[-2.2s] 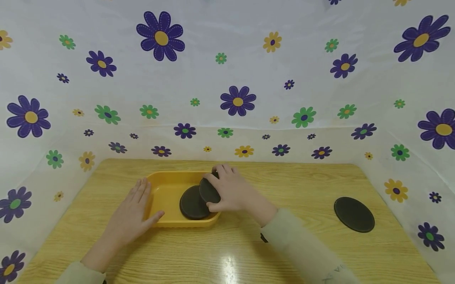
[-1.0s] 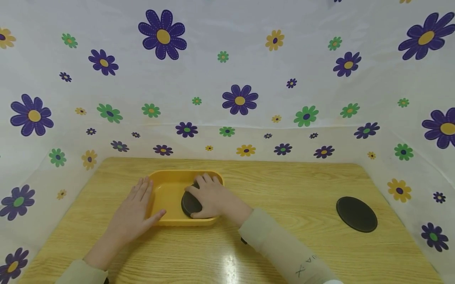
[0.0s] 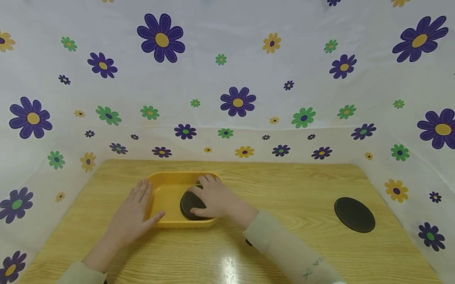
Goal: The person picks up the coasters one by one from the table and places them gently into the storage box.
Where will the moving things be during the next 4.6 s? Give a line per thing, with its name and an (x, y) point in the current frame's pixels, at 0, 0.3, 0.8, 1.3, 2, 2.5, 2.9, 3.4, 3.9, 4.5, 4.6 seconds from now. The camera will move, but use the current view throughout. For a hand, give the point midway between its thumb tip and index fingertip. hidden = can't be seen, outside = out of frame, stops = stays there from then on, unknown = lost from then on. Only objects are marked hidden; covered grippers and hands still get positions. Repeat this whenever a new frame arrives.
right hand: (192, 198) (202, 191) (233, 186) (264, 189) (303, 195) (321, 200) (331, 202) (338, 205) (338, 205) (337, 204) (333, 202)

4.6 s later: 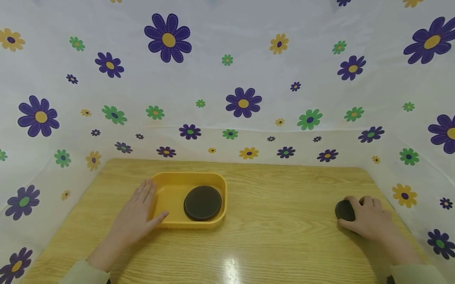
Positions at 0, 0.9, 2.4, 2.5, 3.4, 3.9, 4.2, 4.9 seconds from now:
round black coaster: (354, 215) (314, 192) (241, 179) (235, 180) (209, 190) (201, 195) (201, 199) (201, 201)
right hand: (339, 206) (303, 189) (234, 180) (228, 181) (202, 192) (193, 197) (194, 200) (194, 202)

